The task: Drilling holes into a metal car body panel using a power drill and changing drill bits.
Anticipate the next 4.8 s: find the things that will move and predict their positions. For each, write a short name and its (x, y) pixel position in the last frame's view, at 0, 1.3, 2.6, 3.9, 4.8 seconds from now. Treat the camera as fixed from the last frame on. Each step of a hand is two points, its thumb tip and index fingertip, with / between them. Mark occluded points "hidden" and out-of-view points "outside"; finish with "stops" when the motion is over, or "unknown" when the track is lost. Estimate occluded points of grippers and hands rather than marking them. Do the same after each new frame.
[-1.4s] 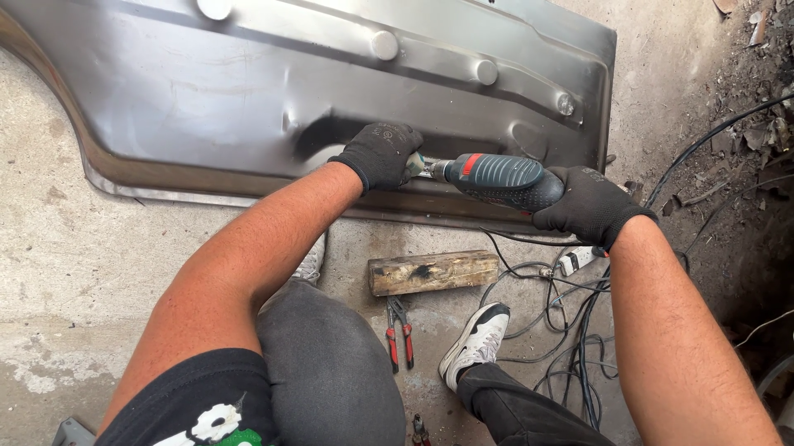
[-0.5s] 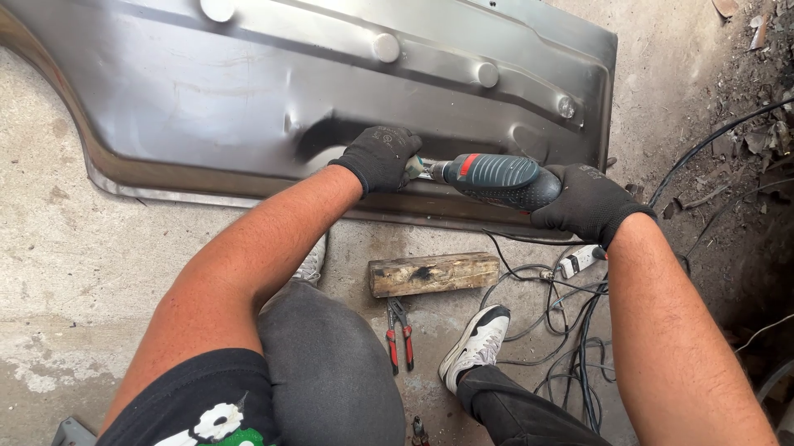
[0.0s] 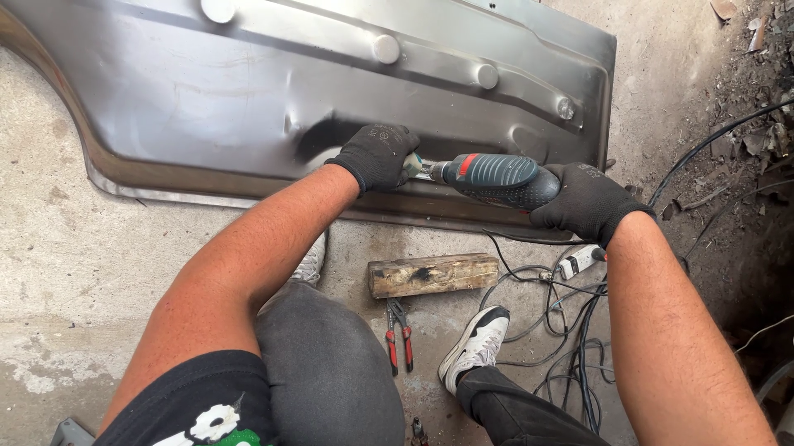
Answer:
blue corded power drill: (496, 178) (497, 178) (476, 176) (498, 179) (484, 172)
small oil bottle: (411, 165) (395, 169) (230, 254) hidden hidden
left hand: (408, 174)/(412, 151) (393, 180)/(394, 151) (247, 269)/(212, 243) (478, 205)/(510, 163) (473, 202)/(486, 151)
right hand: (520, 225)/(529, 194) (524, 226)/(529, 195) (486, 223)/(510, 188) (498, 230)/(512, 192) (490, 218)/(511, 185)

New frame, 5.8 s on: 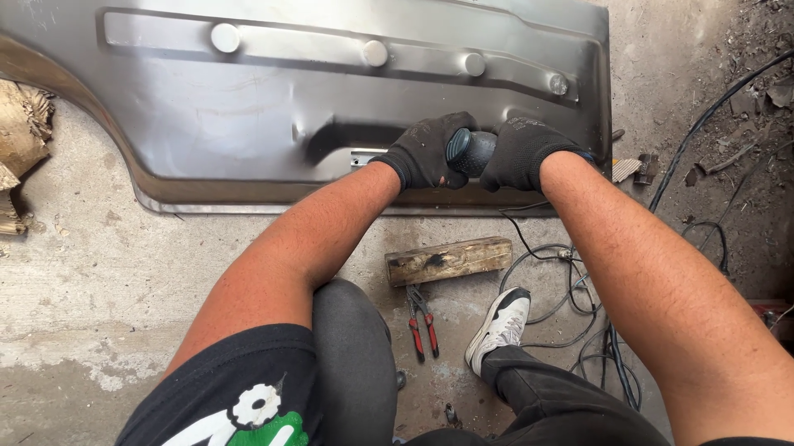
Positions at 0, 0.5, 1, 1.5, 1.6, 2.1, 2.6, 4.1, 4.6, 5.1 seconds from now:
blue corded power drill: (470, 151) (471, 151) (470, 153) (463, 145) (463, 143) (476, 136) (469, 149) (481, 148) (471, 132) (453, 141)
left hand: (468, 189)/(476, 139) (465, 192)/(474, 141) (470, 188)/(479, 137) (463, 186)/(472, 134) (462, 184)/(471, 132) (472, 171)/(480, 119) (473, 178)/(482, 124) (476, 178)/(486, 121) (471, 171)/(478, 113) (463, 185)/(471, 123)
right hand: (482, 191)/(489, 155) (482, 189)/(489, 154) (480, 191)/(486, 156) (480, 183)/(489, 153) (481, 182)/(490, 149) (490, 183)/(501, 147) (479, 191)/(491, 157) (490, 191)/(508, 159) (486, 174)/(500, 145) (475, 177)/(491, 148)

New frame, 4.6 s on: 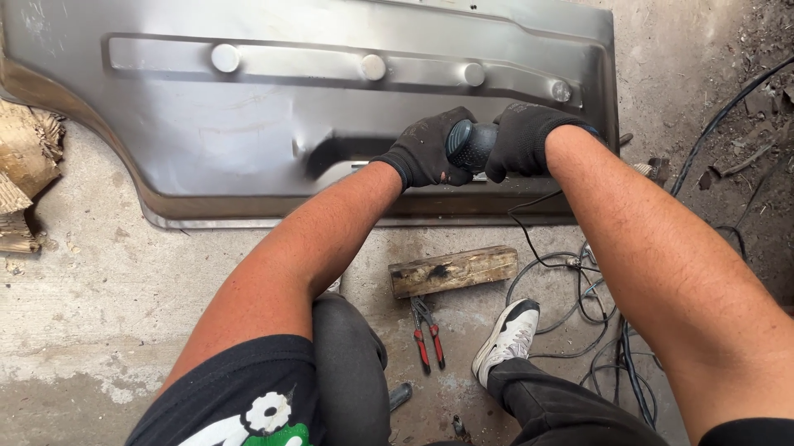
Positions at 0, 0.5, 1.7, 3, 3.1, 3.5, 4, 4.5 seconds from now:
blue corded power drill: (470, 145) (453, 154) (494, 158) (474, 164) (473, 163) (459, 166) (463, 158) (448, 150)
left hand: (472, 183)/(478, 124) (464, 197)/(471, 135) (487, 193)/(490, 134) (472, 203)/(478, 137) (472, 203)/(478, 137) (462, 208)/(467, 144) (464, 200)/(469, 137) (459, 196)/(461, 137)
right hand: (486, 189)/(500, 157) (474, 191)/(491, 161) (500, 202)/(514, 170) (479, 207)/(489, 164) (480, 206)/(488, 162) (478, 200)/(487, 162) (480, 195)/(490, 160) (479, 192)/(488, 155)

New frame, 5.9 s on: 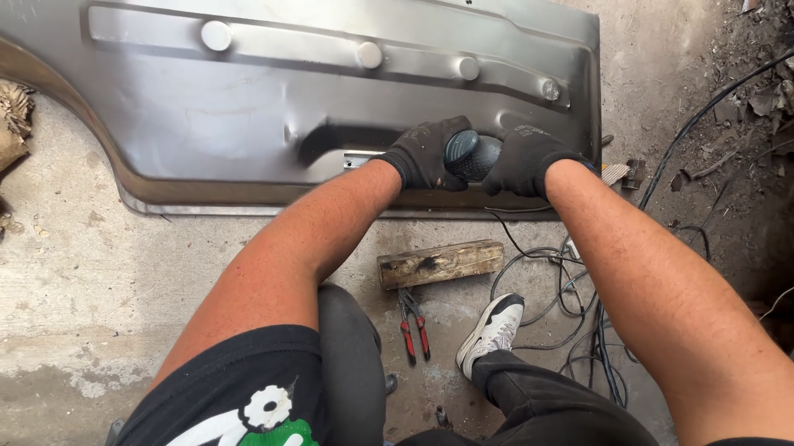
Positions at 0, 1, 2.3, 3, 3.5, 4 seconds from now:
left hand: (468, 191)/(475, 138) (469, 184)/(470, 134) (474, 194)/(477, 131) (495, 145)/(480, 150) (503, 155)/(494, 155) (496, 147)/(484, 148)
right hand: (474, 198)/(491, 162) (477, 191)/(489, 154) (475, 197)/(484, 160) (464, 181)/(469, 166) (468, 180)/(475, 189) (459, 172)/(464, 176)

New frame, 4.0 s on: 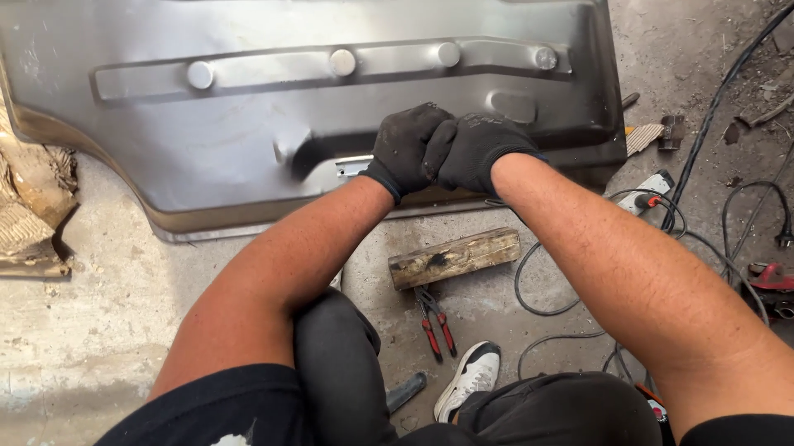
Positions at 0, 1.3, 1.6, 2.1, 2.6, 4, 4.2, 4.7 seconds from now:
left hand: (463, 138)/(455, 140) (440, 135)/(441, 143) (437, 131)/(437, 138) (441, 133)/(443, 135) (460, 131)/(462, 137) (441, 131)/(449, 132) stops
right hand: (438, 168)/(446, 170) (435, 181)/(448, 164) (431, 178)/(445, 158) (436, 183)/(453, 155) (445, 200)/(463, 177) (445, 191)/(465, 168) stops

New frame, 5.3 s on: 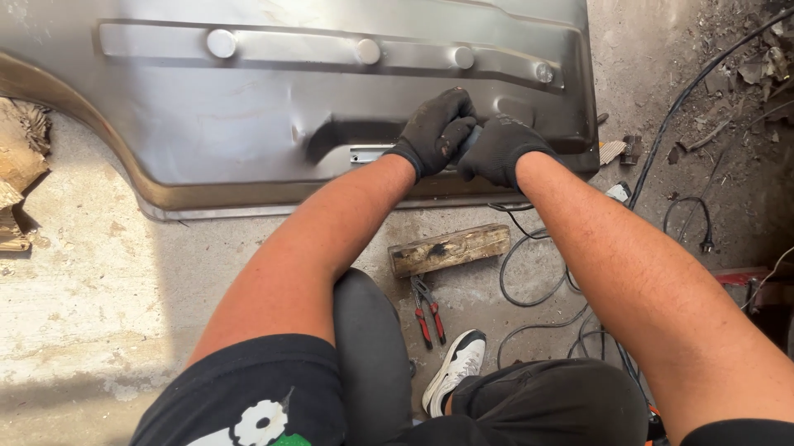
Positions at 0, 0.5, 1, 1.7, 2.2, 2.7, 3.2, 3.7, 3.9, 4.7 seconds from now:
blue corded power drill: (469, 141) (471, 158) (550, 243) (504, 304) (520, 309) (511, 289) (509, 290) (513, 297) (518, 278) (508, 272)
left hand: (471, 115)/(470, 117) (463, 130)/(465, 130) (486, 247)/(505, 185) (464, 255)/(471, 257) (488, 262)/(480, 263) (471, 267)/(467, 263) (471, 269)/(470, 261) (461, 256)/(479, 248) (456, 251)/(475, 236) (451, 262)/(464, 247)
right hand: (459, 176)/(478, 154) (472, 191)/(486, 179) (555, 301)/(556, 278) (536, 341)/(528, 286) (574, 384)/(567, 337) unknown

